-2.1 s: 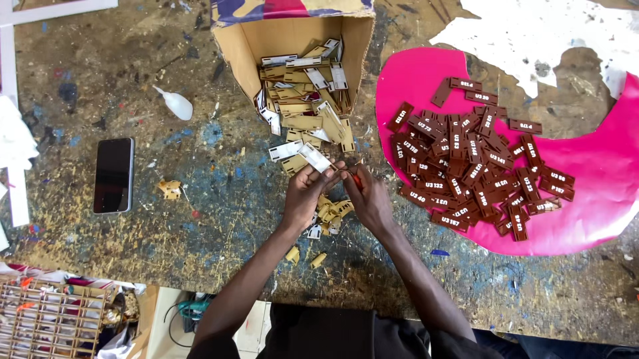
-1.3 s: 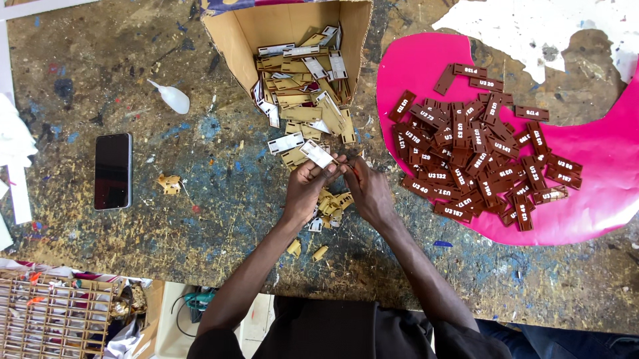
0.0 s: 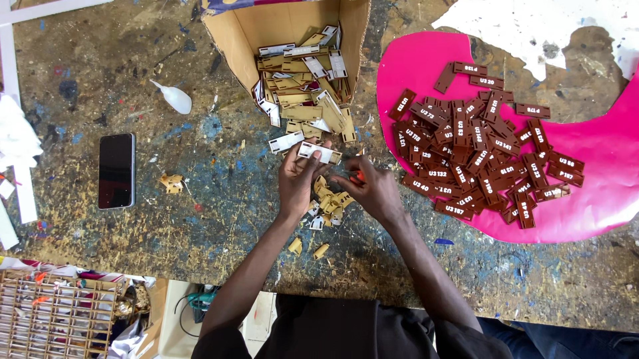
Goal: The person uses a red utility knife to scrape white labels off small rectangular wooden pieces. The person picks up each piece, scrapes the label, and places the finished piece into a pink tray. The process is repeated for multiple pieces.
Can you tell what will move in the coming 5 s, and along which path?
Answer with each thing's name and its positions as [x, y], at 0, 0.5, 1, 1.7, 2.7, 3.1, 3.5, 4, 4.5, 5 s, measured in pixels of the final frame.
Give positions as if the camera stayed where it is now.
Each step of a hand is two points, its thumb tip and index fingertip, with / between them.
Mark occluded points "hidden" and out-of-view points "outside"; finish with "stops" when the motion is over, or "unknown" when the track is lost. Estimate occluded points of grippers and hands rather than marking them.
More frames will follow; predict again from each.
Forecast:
red utility knife: [358, 177] [355, 193] [363, 193] [367, 170] [367, 171] [366, 170] [366, 172] [366, 170] [368, 170] [369, 175]
brown tag marked U3 101: [319, 154] [311, 152] [314, 152] [322, 158] [323, 159] [323, 159] [324, 160] [324, 164] [326, 166] [321, 163]
left hand: [317, 155]/[314, 139] [309, 152]/[305, 138] [310, 157]/[303, 143] [323, 171]/[323, 161] [324, 168]/[325, 158] [322, 171]/[323, 161] [323, 174]/[322, 166] [328, 173]/[326, 163] [334, 173]/[331, 162] [325, 171]/[327, 157]
right hand: [335, 181]/[349, 169] [332, 197]/[334, 193] [342, 204]/[345, 186] [352, 164]/[350, 162] [351, 167]/[351, 175] [352, 165]/[351, 175] [352, 170]/[351, 173] [352, 166]/[354, 177] [352, 165]/[355, 174] [346, 175]/[352, 167]

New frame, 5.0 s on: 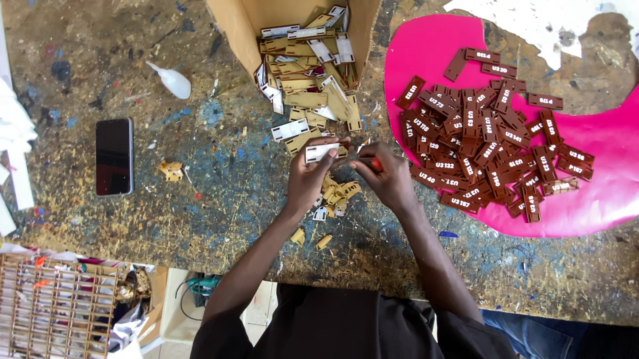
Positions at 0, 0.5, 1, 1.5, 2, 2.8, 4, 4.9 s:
red utility knife: [375, 165] [369, 169] [370, 178] [367, 191] [356, 184] [365, 174] [370, 181] [371, 188]
brown tag marked U3 101: [326, 152] [342, 153] [338, 158] [339, 157] [319, 144] [339, 159] [334, 149] [323, 150]
left hand: [331, 160]/[333, 145] [331, 145]/[353, 137] [329, 149]/[350, 142] [324, 146]/[346, 149] [295, 134]/[323, 129] [330, 149]/[353, 147] [311, 141]/[339, 135] [308, 150]/[331, 125]
right hand: [351, 164]/[358, 156] [354, 162]/[356, 159] [346, 172]/[348, 177] [343, 190]/[349, 194] [329, 190]/[343, 191] [340, 169]/[344, 166] [349, 177]/[350, 169] [349, 185]/[347, 171]

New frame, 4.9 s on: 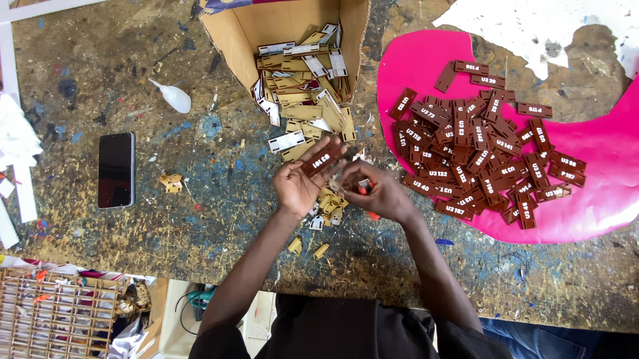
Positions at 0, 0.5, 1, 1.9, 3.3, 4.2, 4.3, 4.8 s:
brown tag marked U3 101: [319, 163] [335, 156] [337, 156] [349, 157] [340, 157] stops
left hand: [304, 162]/[327, 138] [327, 168]/[333, 140] [322, 163]/[334, 138] [341, 171]/[352, 144] [333, 171]/[337, 143] [333, 171]/[338, 144] stops
right hand: [345, 196]/[342, 183] [345, 172]/[353, 166] [352, 167]/[348, 167] [354, 166]/[355, 172] [349, 167]/[348, 171] stops

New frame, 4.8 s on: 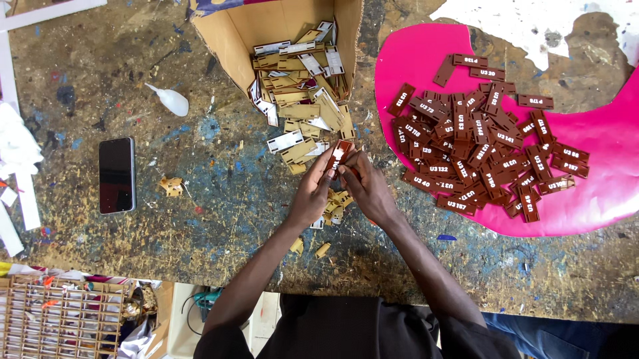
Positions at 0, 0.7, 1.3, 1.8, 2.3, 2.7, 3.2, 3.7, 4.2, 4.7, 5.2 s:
red utility knife: [360, 195] [362, 200] [362, 199] [358, 183] [370, 186] [366, 187] [379, 186] [449, 178] [363, 159] [346, 154] [339, 149]
brown tag marked U3 101: [338, 158] [338, 156] [339, 159] [321, 151] [321, 149] [327, 153] [344, 164] [397, 132] stops
tag with tan and white backing: [298, 151] [298, 151] [298, 151] [298, 151] [298, 151] [298, 151] [298, 151] [301, 148] [303, 145] [314, 119] [300, 112]
left hand: [329, 174]/[334, 148] [330, 172]/[334, 145] [329, 175]/[334, 147] [321, 174]/[323, 134] [323, 188]/[321, 132] [336, 184]/[333, 133] [343, 183]/[349, 154] [292, 143]/[295, 129] [305, 159]/[300, 139] [317, 124]/[313, 128] [313, 121]/[308, 113]
right hand: [343, 169]/[342, 173] [343, 168]/[343, 171] [342, 170]/[345, 172] [338, 187]/[346, 184] [342, 178]/[346, 173] [342, 174]/[340, 168] [356, 162]/[360, 157] [441, 129]/[464, 121] [357, 129]/[353, 123] [330, 128]/[333, 128] [333, 118]/[327, 121]

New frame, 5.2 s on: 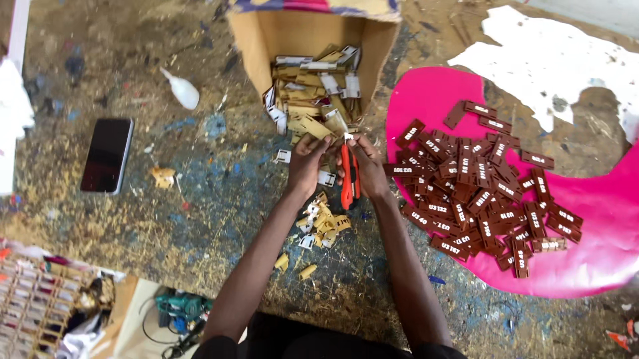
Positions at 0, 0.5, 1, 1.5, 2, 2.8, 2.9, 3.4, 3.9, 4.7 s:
red utility knife: [348, 174] [364, 167] [359, 176] [359, 179] [366, 177] [367, 178] [367, 179] [370, 180] [366, 186] [363, 187]
tag with tan and white backing: [318, 129] [323, 145] [318, 159] [316, 162] [320, 162] [322, 164] [323, 164] [325, 166] [333, 167] [337, 173]
left hand: [328, 140]/[325, 132] [336, 150]/[336, 143] [332, 167]/[331, 160] [333, 169]/[332, 160] [327, 176]/[329, 175] [332, 179]/[333, 178] [341, 171]/[342, 173] [335, 178]/[339, 175] [336, 167]/[346, 155] [345, 177]/[358, 165]
right hand: [350, 141]/[343, 143] [345, 158]/[350, 157] [348, 169]/[345, 170] [345, 170]/[344, 175] [351, 170]/[351, 180] [353, 171]/[352, 182] [353, 172]/[352, 184] [353, 173]/[354, 186] [347, 174]/[350, 178] [352, 182]/[356, 176]

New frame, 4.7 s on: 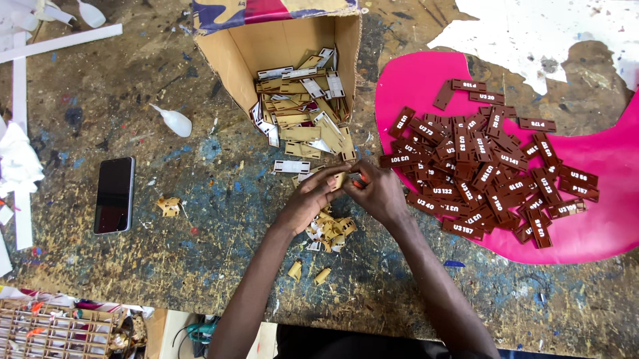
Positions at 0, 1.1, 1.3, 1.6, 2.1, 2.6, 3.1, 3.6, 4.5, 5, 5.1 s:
red utility knife: [358, 184] [364, 208] [371, 202] [369, 201] [358, 180] [356, 180] [356, 181] [356, 182] [357, 182] [360, 182] [364, 180]
tag with tan and white backing: [329, 177] [314, 155] [309, 159] [314, 163] [307, 157] [314, 159] [314, 161] [317, 163] [322, 166] [332, 169] [339, 171]
left hand: [336, 179]/[348, 163] [297, 155]/[318, 141] [319, 175]/[304, 141] [336, 183]/[295, 131] [322, 169]/[322, 156] [328, 169]/[331, 157] [329, 171]/[332, 158] [328, 175]/[330, 165] [322, 168]/[320, 149] [311, 166]/[332, 162] [321, 171]/[338, 161]
right hand: [346, 182]/[348, 175] [344, 215]/[348, 212] [347, 207]/[352, 202] [348, 177]/[348, 168] [348, 177]/[345, 183] [338, 173]/[341, 181] [339, 175]/[342, 181] [342, 177]/[346, 184] [341, 178]/[342, 181] [339, 181]/[340, 184] [345, 182]/[350, 183]

